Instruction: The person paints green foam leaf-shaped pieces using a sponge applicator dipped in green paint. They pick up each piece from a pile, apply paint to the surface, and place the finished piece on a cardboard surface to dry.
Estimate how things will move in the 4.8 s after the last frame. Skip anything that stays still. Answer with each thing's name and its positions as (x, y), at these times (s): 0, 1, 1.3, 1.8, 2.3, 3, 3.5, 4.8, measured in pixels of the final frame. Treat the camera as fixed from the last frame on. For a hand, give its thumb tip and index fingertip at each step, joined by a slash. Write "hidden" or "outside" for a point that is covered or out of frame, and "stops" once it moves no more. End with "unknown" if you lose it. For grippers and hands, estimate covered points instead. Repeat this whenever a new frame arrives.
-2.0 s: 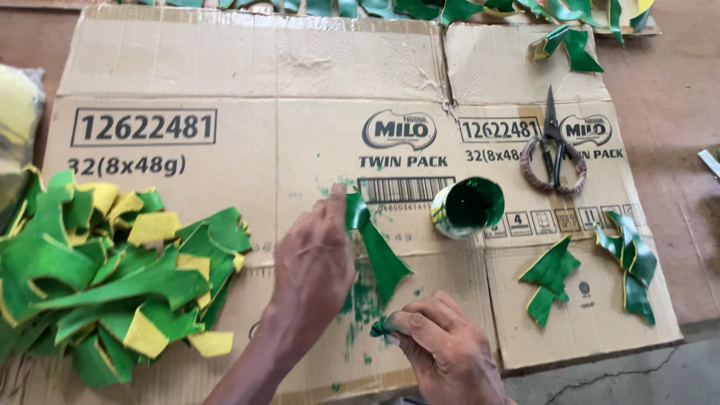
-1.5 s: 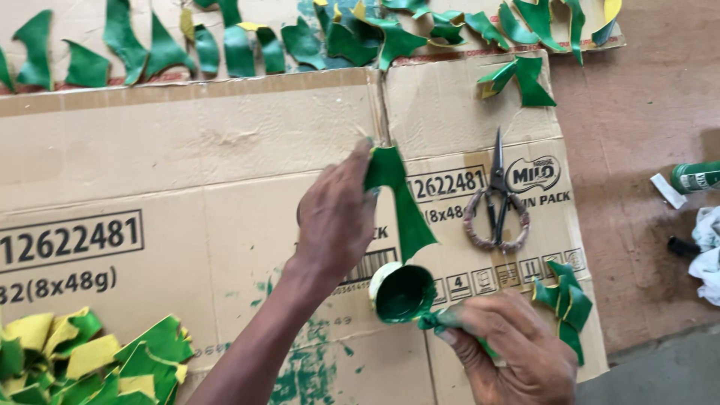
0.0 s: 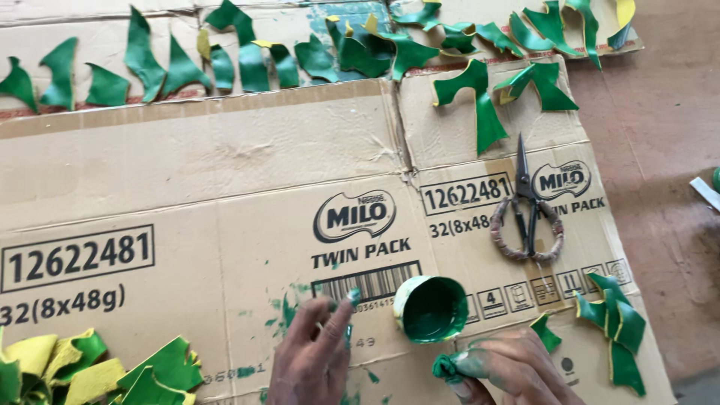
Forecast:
paint-soaked green sponge applicator: (450, 367) outside outside outside outside (310, 366) outside (319, 396)
small notched green foam piece: (172, 362) (172, 362) (172, 362) (164, 356) (306, 365) (304, 353) (302, 370) (304, 353)
left hand: (339, 339)/(351, 297) (341, 364)/(333, 325) (320, 378)/(330, 360) (144, 388)/(138, 366) (260, 386)/(261, 354) outside/(275, 397) outside/(265, 398) outside/(282, 396)
right hand: (456, 373)/(469, 352) outside outside outside outside (310, 371)/(307, 366) outside outside/(324, 401)

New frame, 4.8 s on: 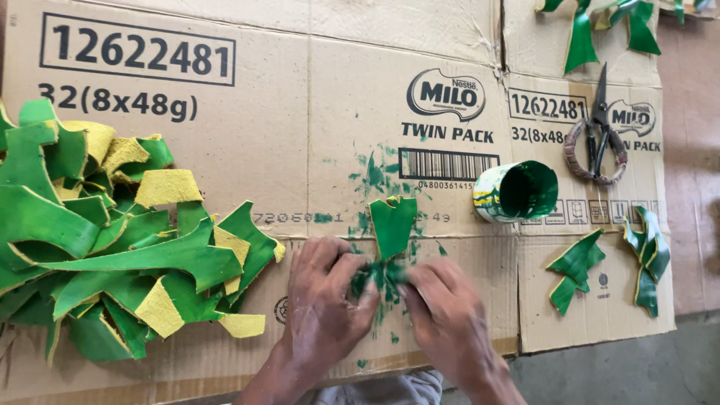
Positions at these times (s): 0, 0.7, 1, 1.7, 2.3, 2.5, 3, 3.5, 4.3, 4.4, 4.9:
paint-soaked green sponge applicator: (396, 273) (378, 206) (377, 188) (429, 313) (601, 183) (592, 162) (595, 178) (532, 250) (417, 299) (437, 297) (523, 298)
small notched green foam piece: (391, 227) (376, 230) (379, 223) (407, 210) (534, 75) (556, 55) (549, 37) stops
green foam piece with folded yellow tip: (212, 311) (212, 311) (212, 311) (212, 311) (212, 311) (212, 311) (212, 311) (212, 311) (253, 229) (236, 195) (380, 237)
left hand: (373, 286)/(365, 264) (365, 269)/(331, 195) (366, 268)/(329, 195) (390, 252)/(393, 161) (518, 109)/(536, 21) (541, 79)/(565, 8) (529, 68)/(559, 3) (482, 167)/(504, 109) (228, 259)/(252, 199) (226, 222)/(231, 172) (371, 287)/(399, 252)
right hand: (408, 289)/(405, 276) (384, 211)/(376, 203) (385, 195)/(379, 187) (433, 319)/(443, 302) (604, 189)/(632, 173) (589, 166)/(616, 149) (591, 182)/(618, 165) (531, 251)/(555, 240) (424, 298)/(439, 285) (441, 298)/(460, 281) (524, 295)/(548, 281)

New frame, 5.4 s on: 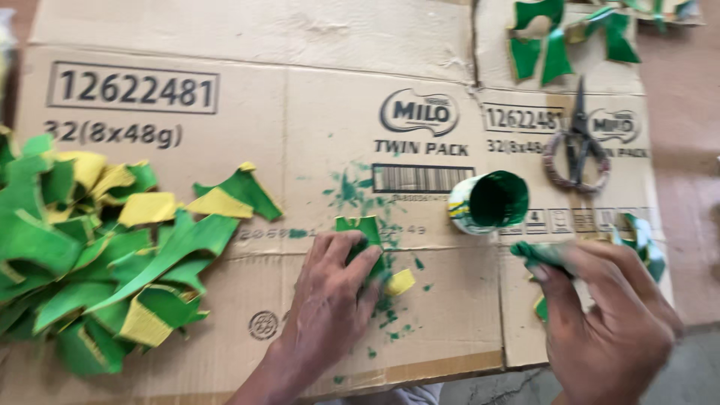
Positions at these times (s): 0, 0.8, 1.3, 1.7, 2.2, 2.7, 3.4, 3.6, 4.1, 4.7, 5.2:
paint-soaked green sponge applicator: (531, 253) (492, 208) (516, 209) (541, 209) (392, 296) (387, 219) (361, 218) (367, 254) (354, 237) (370, 248) (378, 322)
green foam piece with folded yellow tip: (367, 247) (363, 266) (369, 263) (370, 257) (373, 261) (371, 259) (361, 260) (361, 255) (353, 258) (363, 255) (374, 265)
left hand: (379, 287)/(377, 247) (383, 329)/(375, 319) (368, 333)/(386, 286) (369, 314)/(368, 266) (370, 330)/(352, 254) (363, 333)/(357, 270) (361, 337)/(338, 267) (362, 334)/(335, 265) (362, 335)/(329, 267) (364, 330)/(322, 253) (353, 303)/(337, 240)
right hand: (538, 255)/(555, 244) (496, 209)/(493, 210) (493, 207)/(491, 208) (528, 225)/(534, 211) (395, 306)/(397, 291) (388, 224)/(390, 214) (368, 226)/(367, 218) (371, 251)/(369, 243) (360, 241)/(356, 233) (375, 252)/(371, 244) (397, 332)/(384, 316)

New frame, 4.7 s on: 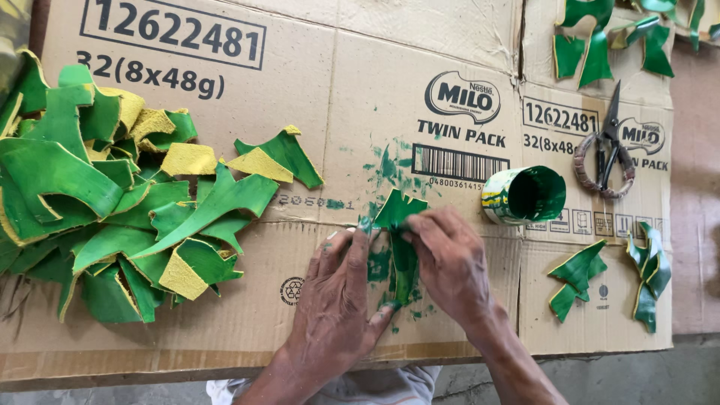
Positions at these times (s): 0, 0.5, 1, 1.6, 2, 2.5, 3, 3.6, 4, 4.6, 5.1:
paint-soaked green sponge applicator: (403, 228) (403, 303) (405, 313) (437, 216) (423, 217) (417, 278) (430, 349) (460, 332) (516, 296) (586, 212) (602, 220)
green foam piece with folded yellow tip: (399, 234) (411, 245) (410, 247) (411, 246) (407, 242) (409, 241) (420, 245) (426, 246) (450, 185) (550, 35) (549, 7)
left hand: (389, 309)/(363, 227) (382, 281)/(379, 215) (387, 284)/(382, 216) (389, 283)/(378, 211) (386, 281)/(378, 210) (387, 279)/(377, 212) (377, 268)/(384, 210) (396, 285)/(444, 196) (422, 217)/(479, 138) (536, 65)/outside (513, 36)/outside
right hand: (406, 233)/(405, 224) (420, 313)/(411, 297) (418, 324)/(411, 308) (441, 225)/(445, 212) (430, 228)/(432, 214) (422, 287)/(421, 274) (435, 359)/(440, 344) (461, 339)/(475, 324) (521, 309)/(538, 289) (584, 226)/(616, 203) (600, 237)/(632, 209)

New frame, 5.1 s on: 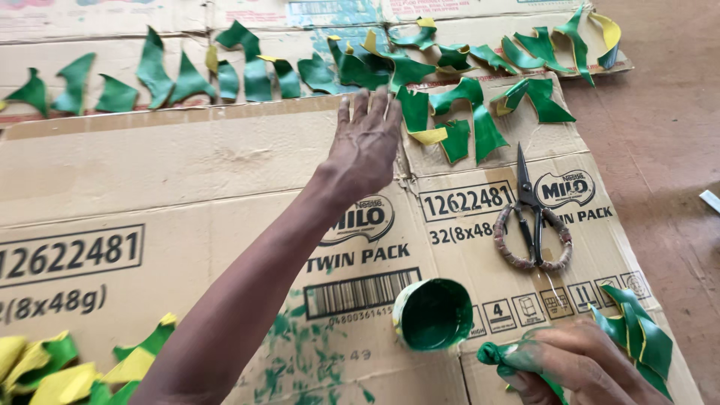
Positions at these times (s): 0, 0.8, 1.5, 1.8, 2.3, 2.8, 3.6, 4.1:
paint-soaked green sponge applicator: (496, 356) outside outside outside (434, 341) (448, 323) (328, 393) outside
long pointed green foam piece: outside outside outside outside outside outside (310, 394) (305, 399)
left hand: (377, 155)/(394, 97) outside outside/(132, 404) outside outside outside outside outside
right hand: (507, 373)/(516, 344) outside outside outside (444, 349)/(437, 339) (458, 332)/(452, 320) (329, 399)/(328, 391) outside

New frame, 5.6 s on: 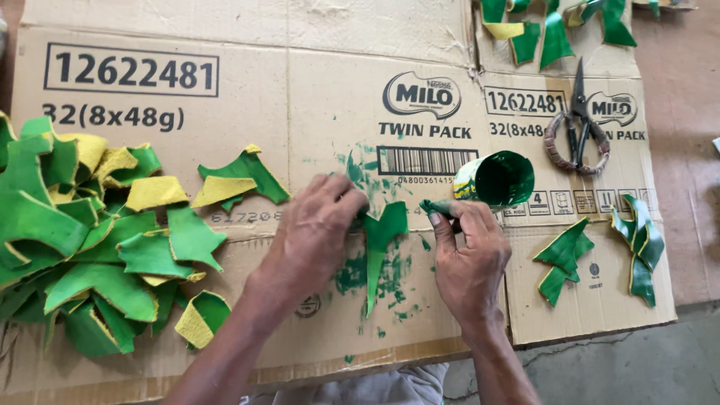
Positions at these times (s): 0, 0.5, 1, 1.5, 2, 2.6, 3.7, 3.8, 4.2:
paint-soaked green sponge applicator: (434, 208) (397, 244) (376, 234) (409, 287) (397, 263) (399, 201) (387, 373) (394, 353) (474, 297)
long pointed green foam piece: (380, 236) (375, 231) (369, 230) (369, 232) (365, 233) (369, 231) (364, 226) (364, 224) (381, 167)
left hand: (354, 233)/(361, 208) (340, 228)/(352, 207) (347, 234)/(349, 210) (331, 222)/(346, 203) (327, 224)/(342, 205) (334, 228)/(346, 207) (321, 226)/(342, 199) (322, 226)/(345, 200) (339, 165)/(362, 146)
right hand: (436, 214)/(444, 208) (404, 257)/(399, 242) (377, 244)/(377, 232) (411, 291)/(409, 280) (403, 263)/(399, 251) (403, 212)/(400, 201) (391, 377)/(395, 359) (403, 362)/(407, 345) (483, 301)/(497, 282)

